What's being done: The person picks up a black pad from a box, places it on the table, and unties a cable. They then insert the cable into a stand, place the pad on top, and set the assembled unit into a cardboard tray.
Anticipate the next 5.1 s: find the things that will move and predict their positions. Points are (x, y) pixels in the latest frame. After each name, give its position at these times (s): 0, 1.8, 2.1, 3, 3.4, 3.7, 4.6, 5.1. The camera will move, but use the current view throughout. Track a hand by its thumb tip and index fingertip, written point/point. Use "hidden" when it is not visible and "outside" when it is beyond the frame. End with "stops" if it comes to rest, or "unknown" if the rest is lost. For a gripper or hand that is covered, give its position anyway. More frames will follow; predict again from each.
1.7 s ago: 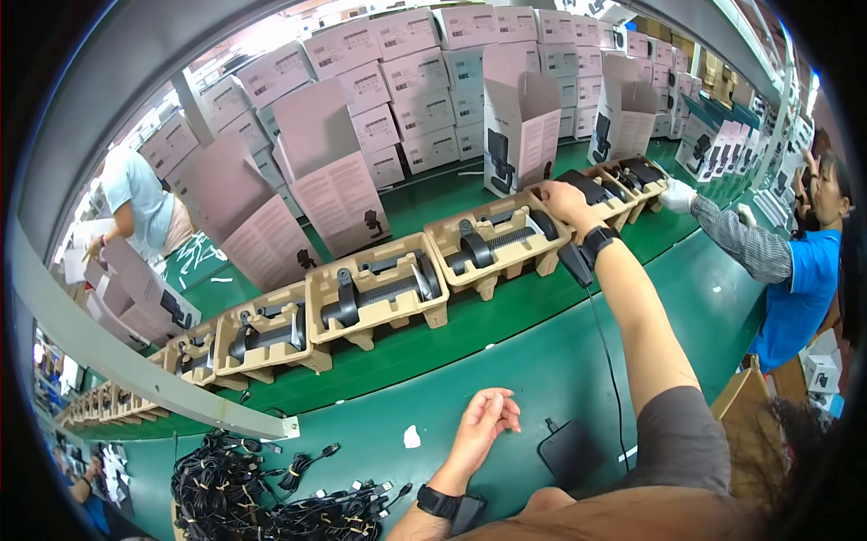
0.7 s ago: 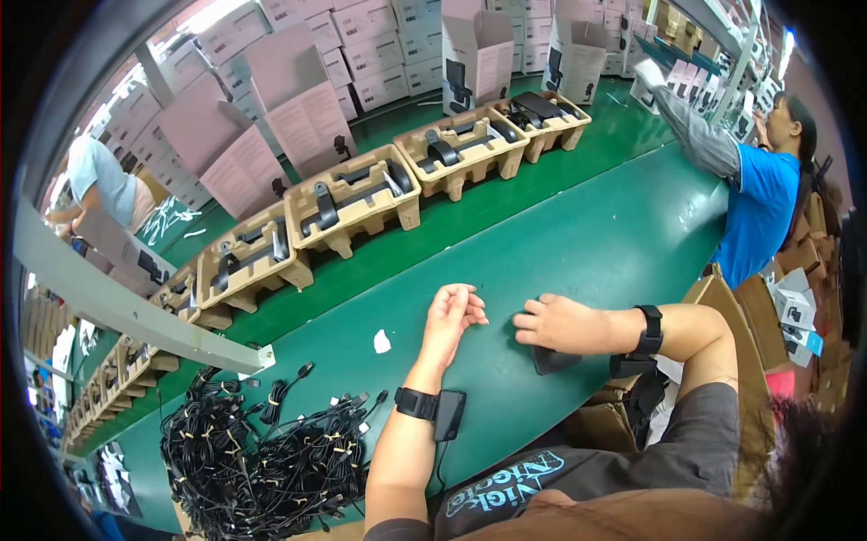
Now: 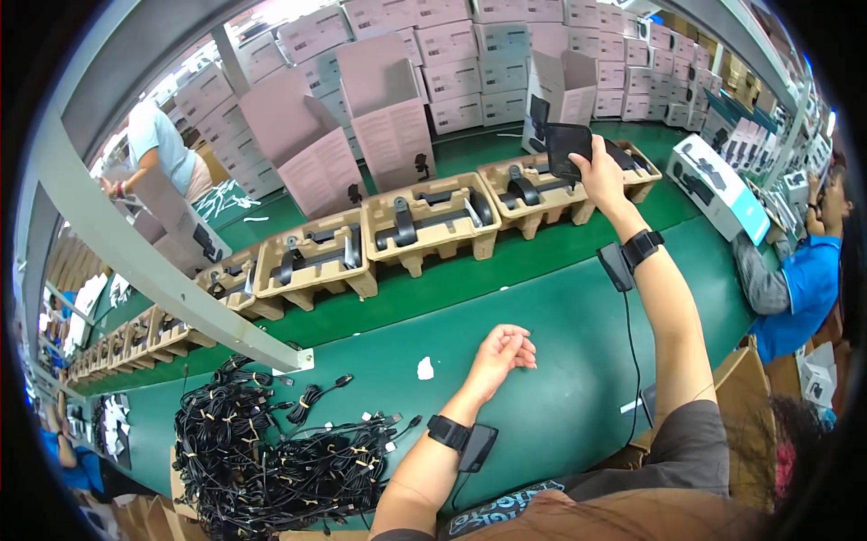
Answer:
black square pad: (568, 150) (547, 172) stops
black square pad: (650, 403) (650, 403) (650, 403) (650, 403) (650, 403) (650, 403) (650, 403) (586, 430)
bundled black cable: (306, 402) (471, 262) (479, 303) (517, 179) hidden hidden (518, 182) (518, 182)
left hand: (522, 335)/(530, 334) (454, 322)/(426, 305) (467, 320)/(472, 300) (453, 334)/(465, 334) (448, 342)/(460, 343) (443, 345)/(454, 345) (422, 348)/(433, 348) (410, 353)/(422, 353)
right hand: (573, 153)/(591, 137) (475, 281)/(463, 258) (483, 324)/(475, 298) (515, 168)/(517, 160) (507, 165)/(522, 165) (494, 165)/(507, 163) (563, 288)/(565, 252) (595, 451)/(593, 400)

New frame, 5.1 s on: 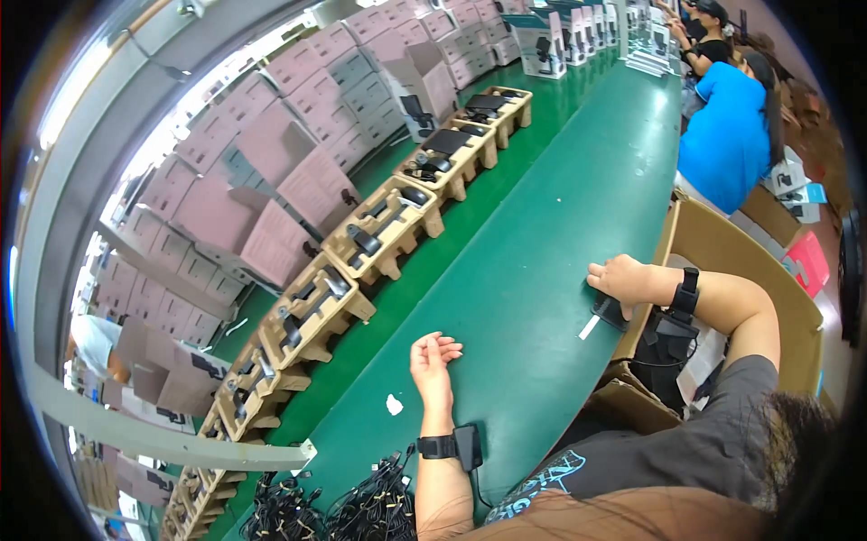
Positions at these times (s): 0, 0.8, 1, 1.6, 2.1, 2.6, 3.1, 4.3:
black square pad: (612, 310) (522, 320) (460, 290) (391, 208) stops
bundled black cable: hidden hidden hidden hidden hidden hidden (354, 424) (380, 390)
bundled black cable: hidden hidden hidden hidden hidden hidden (336, 462) (317, 471)
right hand: (631, 315)/(598, 280) (531, 327)/(510, 283) (474, 287)/(475, 269) (401, 200)/(403, 176) (333, 387)/(315, 375) outside/(320, 533) (369, 419)/(351, 413) (384, 395)/(372, 383)

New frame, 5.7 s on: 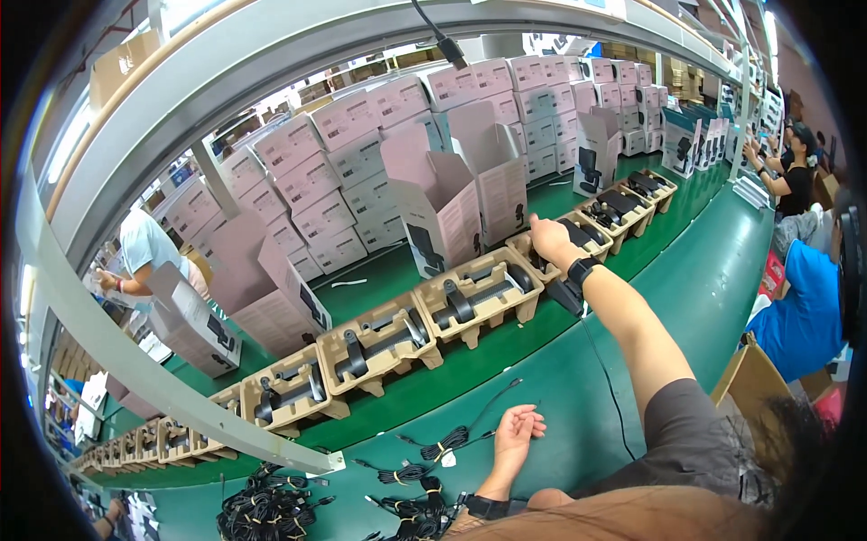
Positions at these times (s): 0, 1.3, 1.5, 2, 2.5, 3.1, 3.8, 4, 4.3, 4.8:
stack of black pads: hidden hidden hidden hidden hidden (584, 510) (657, 487) (671, 467) (544, 439) (498, 506)
bundled black cable: (444, 444) (444, 444) (444, 444) (444, 444) (418, 457) (394, 468) (396, 465) (399, 469) (426, 474) (432, 482)
left hand: (533, 415)/(535, 407) (515, 431)/(518, 423) (511, 437)/(514, 429) (489, 431)/(488, 423) (419, 440)/(405, 423) (394, 452)/(381, 439) (395, 458)/(384, 445) (399, 461)/(388, 452) (426, 470)/(419, 463) (445, 478)/(436, 471)
right hand: (530, 233)/(537, 224) (528, 242)/(530, 240) (527, 254)/(525, 248) (700, 349)/(700, 333) (644, 506)/(659, 493) (594, 531)/(617, 511) (686, 480)/(683, 471) (701, 459)/(702, 438) (556, 442)/(559, 414) (505, 423)/(508, 420)

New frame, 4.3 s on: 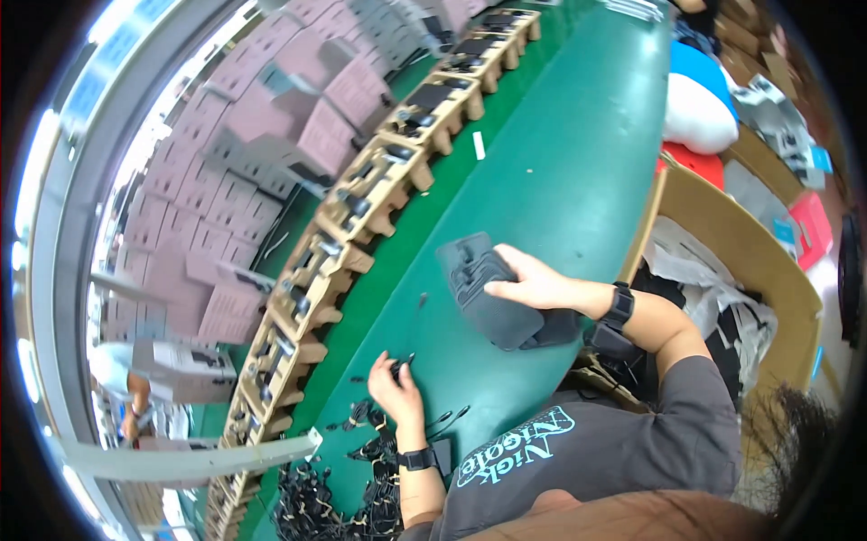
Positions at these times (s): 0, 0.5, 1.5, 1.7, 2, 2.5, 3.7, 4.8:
stack of black pads: (490, 291) (487, 373) stops
black square pad: hidden (422, 301) (372, 169) (362, 176) stops
bundled black cable: (397, 371) (411, 373) (390, 388) (383, 373) (364, 389) (333, 340) hidden hidden
bundled black cable: (359, 413) (359, 413) (359, 413) (359, 413) (359, 413) (359, 413) (337, 447) (324, 446)
left hand: (404, 368)/(395, 364) (422, 367)/(410, 364) (397, 393)/(383, 385) (387, 380)/(377, 374) (373, 378)/(329, 384) (388, 367)/(399, 364) (372, 424)/(356, 418) (352, 419)/(345, 420)
right hand: (491, 290)/(485, 262) (443, 292)/(446, 288) (393, 158)/(391, 138) (371, 218)/(349, 191) (376, 385)/(367, 365) (337, 343)/(339, 329) (342, 186)/(342, 179) (354, 197)/(349, 190)

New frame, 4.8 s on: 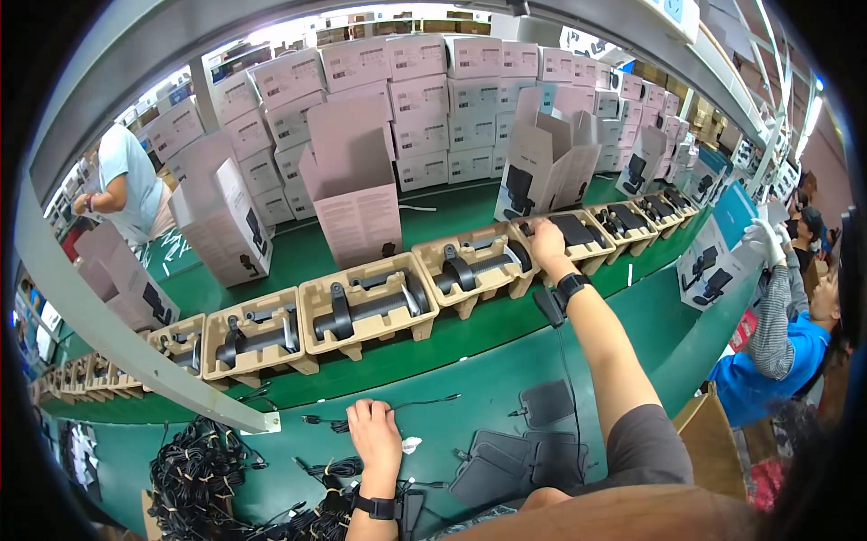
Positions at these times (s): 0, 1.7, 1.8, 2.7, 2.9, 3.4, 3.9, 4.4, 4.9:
black square pad: (546, 403) (534, 256) (525, 248) (493, 249) stops
bundled black cable: (355, 423) (370, 420) (371, 422) (361, 429) (366, 421) (382, 396) (358, 418) (378, 403) (462, 260)
left hand: (392, 415)/(389, 411) (383, 421)/(371, 413) (381, 424)/(370, 414) (370, 434)/(358, 425) (376, 436)/(364, 422) (393, 449)/(355, 400) (403, 463)/(406, 462) (352, 439)/(350, 424) (346, 440)/(346, 431)
right hand: (534, 236)/(534, 228) (558, 241)/(551, 229) (543, 221)/(535, 216) (441, 270)/(440, 252) (359, 441)/(336, 400) (384, 401)/(378, 387) (368, 426)/(360, 421) (380, 421)/(384, 391) (460, 269)/(475, 258)

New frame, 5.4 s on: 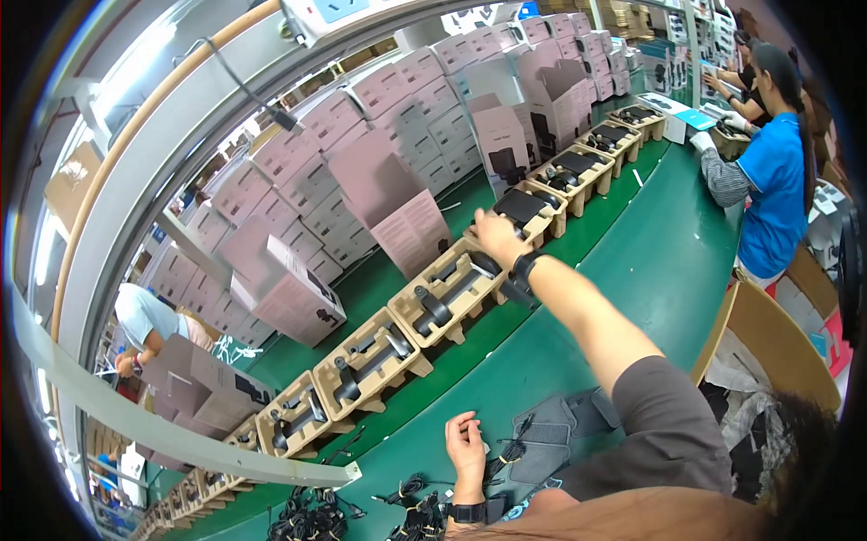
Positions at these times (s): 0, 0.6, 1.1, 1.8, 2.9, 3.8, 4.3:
black square pad: (649, 341) (649, 341) (649, 341) (649, 341) (649, 341) (649, 341) (553, 404)
left hand: (475, 422)/(473, 416) (464, 429)/(463, 422) (455, 436)/(455, 430) (447, 442)/(448, 437) (434, 449)/(436, 444) (423, 451)/(422, 444) (425, 457)/(426, 451)
right hand: (477, 227)/(483, 221) (479, 231)/(485, 226) (542, 209)/(538, 220) (553, 217)/(547, 215) (556, 209)/(561, 216) (585, 434)/(564, 395) (563, 405)/(548, 374)

